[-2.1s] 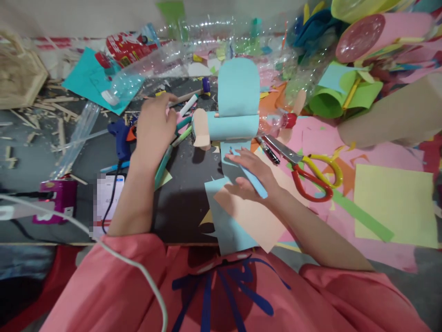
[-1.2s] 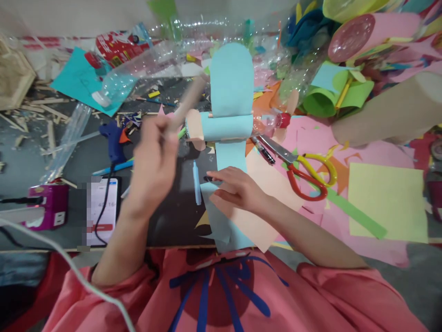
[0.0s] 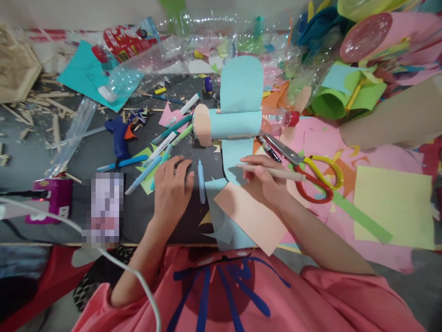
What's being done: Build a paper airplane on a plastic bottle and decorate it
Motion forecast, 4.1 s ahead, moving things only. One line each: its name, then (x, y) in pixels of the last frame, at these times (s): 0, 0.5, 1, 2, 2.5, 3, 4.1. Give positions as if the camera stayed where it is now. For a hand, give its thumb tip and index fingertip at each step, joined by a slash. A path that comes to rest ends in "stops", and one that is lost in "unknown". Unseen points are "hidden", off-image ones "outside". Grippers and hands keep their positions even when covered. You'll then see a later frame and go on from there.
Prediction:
plastic bottle airplane with blue paper wings: (238, 125) (239, 115) (222, 177) (229, 125) stops
light blue marker: (201, 182) (204, 179) (202, 175) (198, 168) (199, 169) (187, 166) (205, 169)
beige marker: (275, 172) (270, 121) (268, 178) (285, 120) (296, 101) (303, 105) (264, 163)
left hand: (192, 173)/(195, 166) (200, 186)/(203, 168) unknown
right hand: (255, 166)/(240, 163) (253, 130)/(260, 112) (242, 188)/(251, 187) (260, 122)/(263, 112) (299, 109)/(286, 110) (293, 110)/(289, 104) (232, 171)/(230, 165)

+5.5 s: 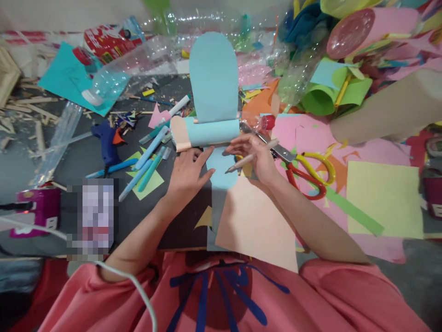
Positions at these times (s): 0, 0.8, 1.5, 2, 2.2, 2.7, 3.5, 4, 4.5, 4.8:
beige marker: (251, 157) (235, 165) (233, 166) (238, 165) (240, 165) (247, 163) (256, 162) (261, 162) (256, 165) (255, 165)
left hand: (212, 168)/(211, 149) (209, 169)/(210, 149) (209, 169)/(210, 149) (208, 169)/(209, 149) (209, 169)/(209, 149) (208, 169)/(208, 150) (208, 169)/(209, 149) (121, 95)/(151, 109) (147, 59)/(146, 63) (149, 64)/(147, 63)
right hand: (252, 136)/(234, 147) (217, 164)/(220, 165) (218, 166)/(220, 169) (223, 165)/(226, 169) (224, 165)/(228, 169) (232, 164)/(238, 168) (238, 161)/(247, 166) (243, 153)/(245, 163) (245, 157)/(235, 168) (250, 158)/(235, 168)

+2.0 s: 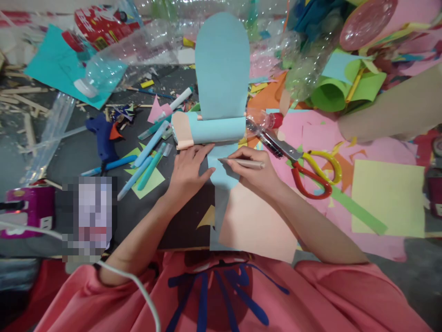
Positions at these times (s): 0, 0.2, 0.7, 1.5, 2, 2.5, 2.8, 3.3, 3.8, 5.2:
beige marker: (243, 162) (245, 163) (252, 161) (261, 159) (267, 160) (263, 163) (262, 163) (258, 171) (260, 173) (259, 157)
pink marker: hidden hidden hidden hidden hidden hidden hidden outside (227, 150) (248, 175)
left hand: (210, 166)/(211, 146) (211, 166)/(211, 146) (210, 166)/(210, 146) (210, 167)/(211, 146) (117, 82)/(151, 100) (144, 46)/(144, 50) (146, 51)/(144, 51) (70, 23)/(74, 6) (207, 164)/(205, 167) (200, 170)/(210, 168)
right hand: (226, 163)/(229, 167) (228, 162)/(231, 167) (236, 161)/(242, 166) (242, 158)/(252, 164) (249, 150)/(250, 161) (252, 155)/(240, 166) (258, 156)/(239, 166) (237, 170)/(233, 170) (270, 164)/(258, 169) (248, 162)/(228, 163)

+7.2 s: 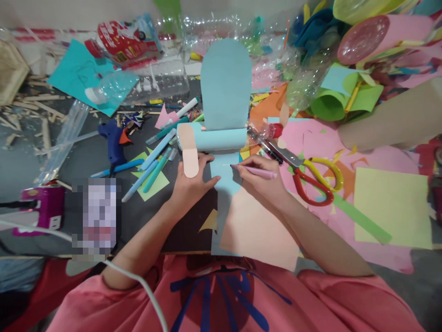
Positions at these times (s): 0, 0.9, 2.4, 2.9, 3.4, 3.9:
pink marker: (255, 172) (257, 177) (255, 164) (251, 173) (243, 180) (231, 179)
left hand: (216, 176)/(212, 161) (216, 177)/(213, 160) (220, 177)/(218, 174) (218, 180)/(217, 172) (224, 185)/(225, 181) (224, 184)/(219, 181)
right hand: (237, 168)/(239, 173) (238, 172)/(244, 179) (251, 164)/(251, 161) (250, 179)/(244, 170) (239, 190)/(234, 180) (241, 181)/(236, 177)

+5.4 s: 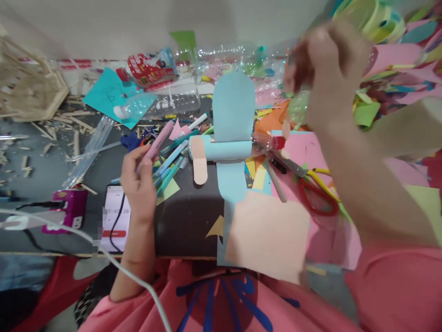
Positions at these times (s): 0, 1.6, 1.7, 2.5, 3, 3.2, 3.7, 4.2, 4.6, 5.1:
pink marker: (157, 146) (164, 147) stops
orange marker: hidden hidden (295, 50) (250, 190) (259, 176) (263, 173) (245, 183) (251, 181) (259, 181) (265, 181)
left hand: (148, 157)/(151, 148) (158, 162)/(162, 151) (165, 178)/(174, 171) (231, 194)/(232, 197) (202, 172)/(209, 171) (219, 182)/(219, 172) (224, 192)/(219, 170) stops
right hand: (304, 31)/(290, 61) outside/(246, 1) (283, 73)/(267, 84) (237, 190)/(236, 192) (255, 171)/(252, 175) (254, 170)/(247, 170) (229, 182)/(227, 181) (235, 179)/(232, 181) (242, 175)/(244, 182) (248, 175)/(256, 184)

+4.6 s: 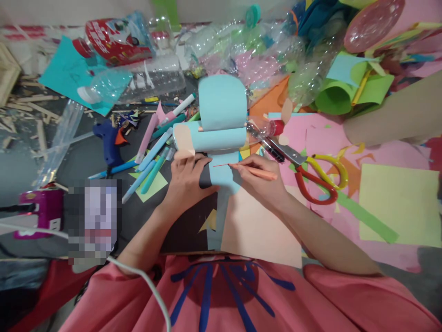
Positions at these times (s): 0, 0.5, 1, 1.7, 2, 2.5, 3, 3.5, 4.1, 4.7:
beige marker: (273, 173) (273, 173) (273, 173) (273, 173) (273, 173) (274, 170) (266, 169) (238, 187) (229, 199) (223, 186)
orange marker: (254, 172) (261, 172) (262, 174) (250, 189) (243, 197) (302, 180) (286, 178) (275, 196) (261, 205) (259, 186)
left hand: (216, 184)/(210, 162) (217, 184)/(210, 162) (212, 182)/(209, 160) (212, 182)/(209, 161) (212, 183)/(210, 161) (177, 166)/(179, 163) (209, 183)/(210, 184) (217, 183)/(215, 183) (228, 202)/(219, 203) (222, 195)/(219, 180)
right hand: (235, 166)/(238, 173) (242, 166)/(251, 175) (243, 167)/(248, 176) (231, 182)/(240, 194) (227, 189)/(234, 202) (278, 172)/(283, 170) (269, 180)/(270, 184) (254, 197)/(257, 201) (237, 207)/(251, 216) (236, 191)/(248, 190)

